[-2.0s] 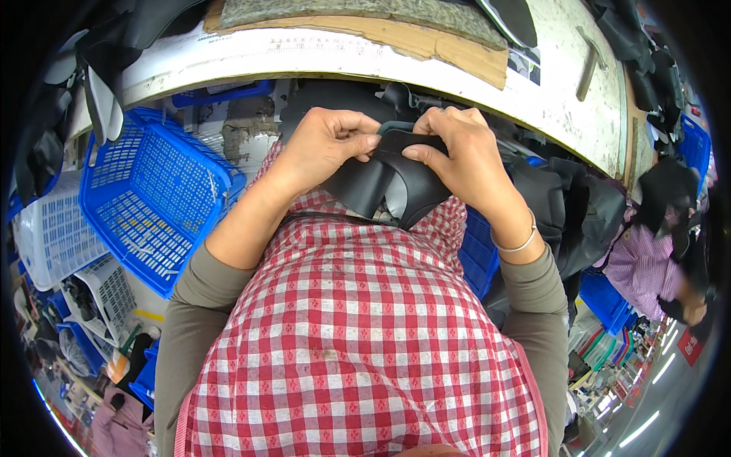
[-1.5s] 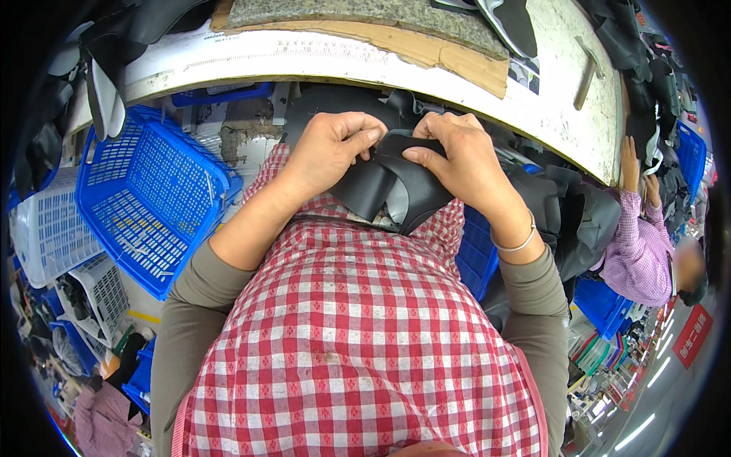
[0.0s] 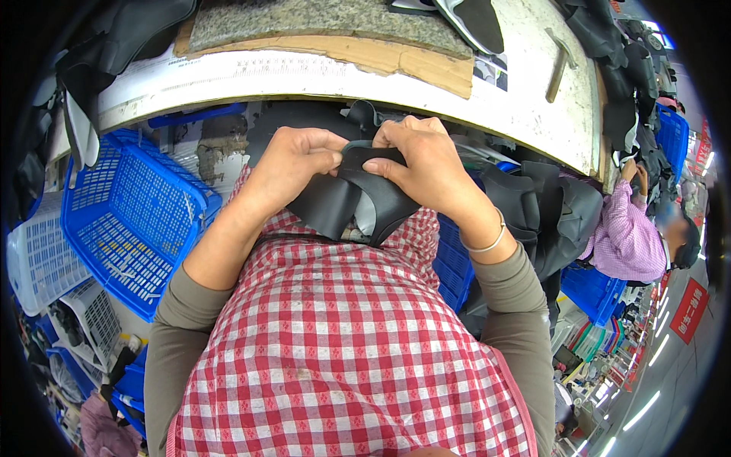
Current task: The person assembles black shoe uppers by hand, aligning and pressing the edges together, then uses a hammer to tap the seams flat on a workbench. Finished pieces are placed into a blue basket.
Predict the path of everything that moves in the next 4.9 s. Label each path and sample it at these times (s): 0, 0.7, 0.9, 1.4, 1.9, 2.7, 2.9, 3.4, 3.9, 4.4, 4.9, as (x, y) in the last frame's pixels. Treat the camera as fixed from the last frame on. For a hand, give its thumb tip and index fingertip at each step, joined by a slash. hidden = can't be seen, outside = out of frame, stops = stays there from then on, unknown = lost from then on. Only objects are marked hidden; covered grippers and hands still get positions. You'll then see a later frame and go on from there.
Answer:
black leather shoe upper: (356, 192) (349, 187) (347, 188) (348, 187) (351, 183) (348, 188) (349, 183) (357, 185) (377, 207) (369, 53) (336, 70)
left hand: (336, 159)/(349, 153) (325, 175)/(331, 158) (340, 183)/(351, 167) (347, 175)/(357, 163) (370, 136)/(382, 134) (366, 159)/(368, 157) (352, 173)/(354, 164) (338, 172)/(346, 156) (346, 177)/(347, 160) (266, 85)/(264, 34) (302, 178)/(304, 138)
right hand: (373, 167)/(384, 151) (390, 173)/(397, 150) (386, 170)/(397, 137) (383, 168)/(398, 138) (393, 163)/(417, 146) (390, 163)/(399, 159) (395, 163)/(403, 163) (402, 169)/(400, 155) (441, 232)/(448, 191) (376, 145)/(369, 128) (364, 89)/(388, 89)

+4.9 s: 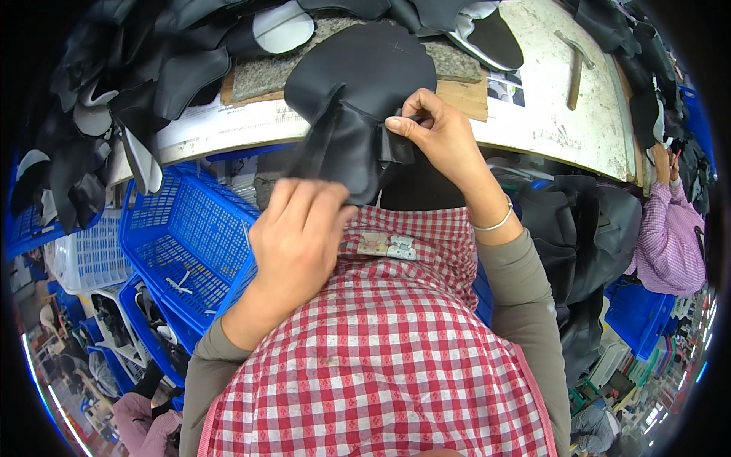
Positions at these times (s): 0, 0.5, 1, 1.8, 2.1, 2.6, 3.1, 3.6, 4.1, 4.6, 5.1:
black leather shoe upper: (356, 112) (362, 136) (385, 157) (381, 167) (388, 167) (379, 188) (374, 199) (377, 201) (385, 189) (418, 88) (448, 43)
left hand: (336, 206)/(332, 173) (329, 200)/(329, 172) (345, 203)/(363, 181) (336, 219)/(344, 207) (341, 226)/(352, 214) (316, 245)/(335, 242) (333, 254)/(333, 242) (333, 256)/(337, 245) (325, 234)/(338, 224) (381, 133)/(419, 86) (412, 130)/(388, 53)
right hand: (385, 125)/(408, 122) (400, 164)/(419, 135) (427, 181)/(431, 166) (464, 217)/(454, 228) (405, 223)/(395, 222) (382, 221)/(374, 213) (385, 231)/(381, 228) (397, 243)/(384, 233) (409, 256)/(384, 229) (468, 92)/(473, 79) (479, 74)/(471, 65)

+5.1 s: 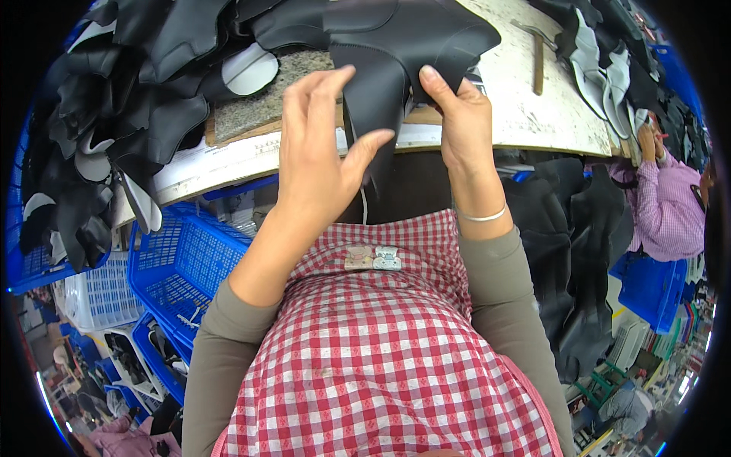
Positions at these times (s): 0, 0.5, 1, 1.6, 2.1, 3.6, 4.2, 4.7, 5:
black leather shoe upper: (394, 57) (383, 174) (379, 192) (383, 197) (375, 200) (382, 195) (374, 189) (374, 230) (373, 227)
left hand: (374, 138)/(340, 76) (200, 137)/(203, 121) (356, 215)/(364, 199) (362, 241)/(367, 230) (368, 230)/(373, 222) (360, 227)/(366, 214) (348, 212)/(351, 205) (345, 220)/(356, 210) (352, 214)/(365, 211)
right hand: (425, 78)/(419, 72) (411, 222)/(419, 214) (382, 243)/(388, 239) (392, 242)/(389, 238) (390, 235)/(399, 225) (370, 226)/(387, 226) (359, 225)/(366, 207) (393, 237)/(397, 224) (386, 234)/(395, 225)

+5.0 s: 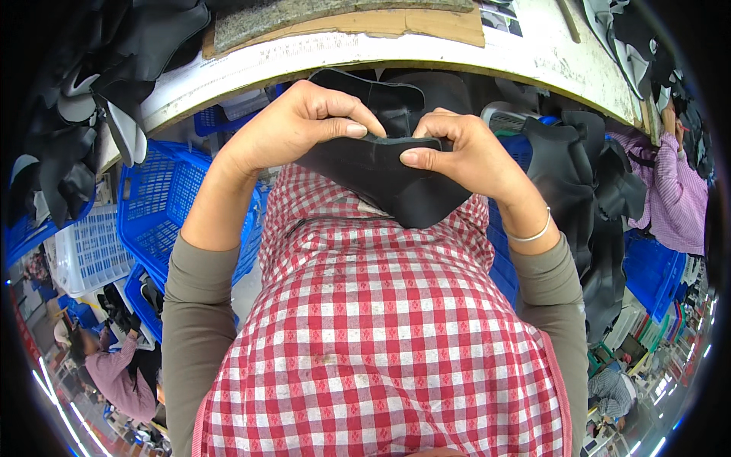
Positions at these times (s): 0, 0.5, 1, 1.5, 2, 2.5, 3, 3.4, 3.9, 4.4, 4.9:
left hand: (361, 135)/(378, 133) (364, 135)/(387, 99) (346, 143)/(340, 134) (350, 139)/(343, 130) (353, 133)/(346, 123) (354, 118)/(354, 115) (359, 122)/(358, 116) (365, 137)/(350, 115) (360, 136)/(354, 125) (327, 155)/(326, 118) unknown
right hand: (402, 164)/(413, 154) (386, 165)/(392, 148) (399, 157)/(405, 147) (382, 148)/(393, 130) (369, 142)/(389, 130) (373, 152)/(381, 137) (386, 118)/(395, 128) (383, 117)/(375, 114) (390, 155)/(410, 142) (398, 166)/(412, 159) outside

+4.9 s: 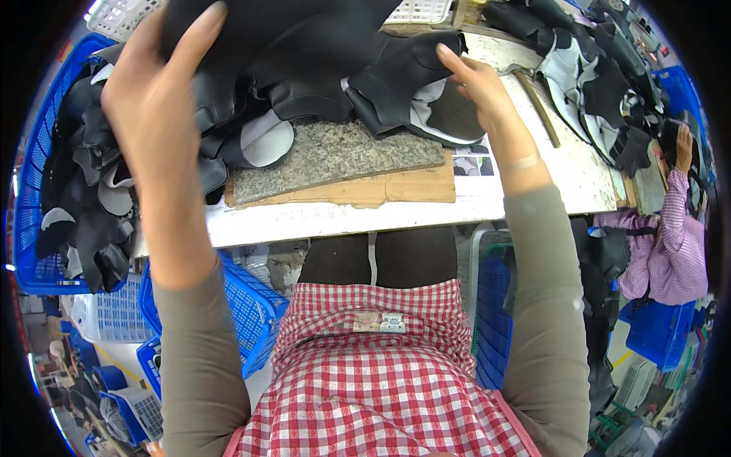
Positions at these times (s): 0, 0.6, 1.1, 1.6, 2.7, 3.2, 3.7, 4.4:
black leather shoe upper: (280, 32) (378, 42) (413, 79) stops
black leather shoe upper: (413, 87) (598, 75) (416, 181) (414, 201) (395, 213) (399, 209) (418, 195) (402, 201)
left hand: (220, 21)/(202, 5) (336, 45)/(304, 11) (379, 177)/(359, 137) (354, 224)/(352, 200) (349, 241)/(358, 223) (344, 228)/(343, 207) (364, 244)/(372, 232) (357, 239)/(355, 216)
right hand: (439, 63)/(452, 66) (658, 125)/(665, 107) (398, 209)/(400, 177) (475, 243)/(480, 233) (428, 273)/(434, 255) (524, 211)/(516, 208) (496, 136)/(506, 120) (394, 231)/(380, 215)

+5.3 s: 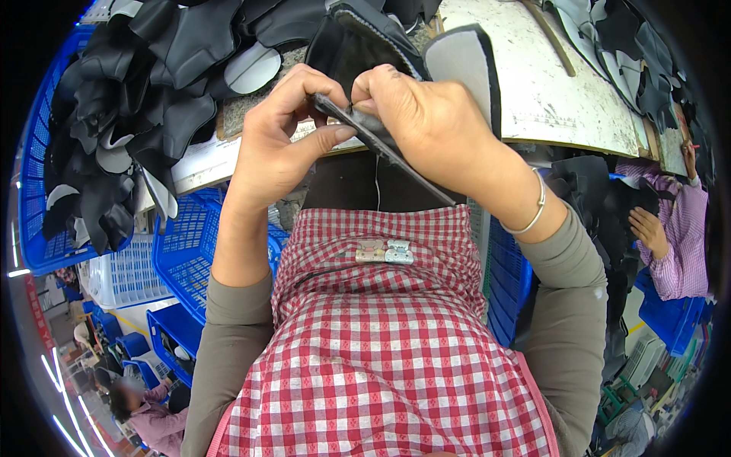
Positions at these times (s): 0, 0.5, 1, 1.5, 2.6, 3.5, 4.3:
black leather shoe upper: (394, 91) (394, 106) (380, 120) (374, 133) (384, 66) (378, 61) (365, 93)
left hand: (348, 134)/(342, 105) (341, 161)/(350, 147) (336, 193)/(351, 179) (337, 205)/(349, 180) (283, 104)/(303, 72) (402, 145)/(423, 135) (379, 165)/(396, 153)
right hand: (365, 103)/(371, 96) (366, 155)/(381, 139) (411, 163)/(397, 150) (410, 170)/(400, 156) (405, 119)/(408, 110) (437, 100)/(418, 104) (412, 122)/(399, 122)

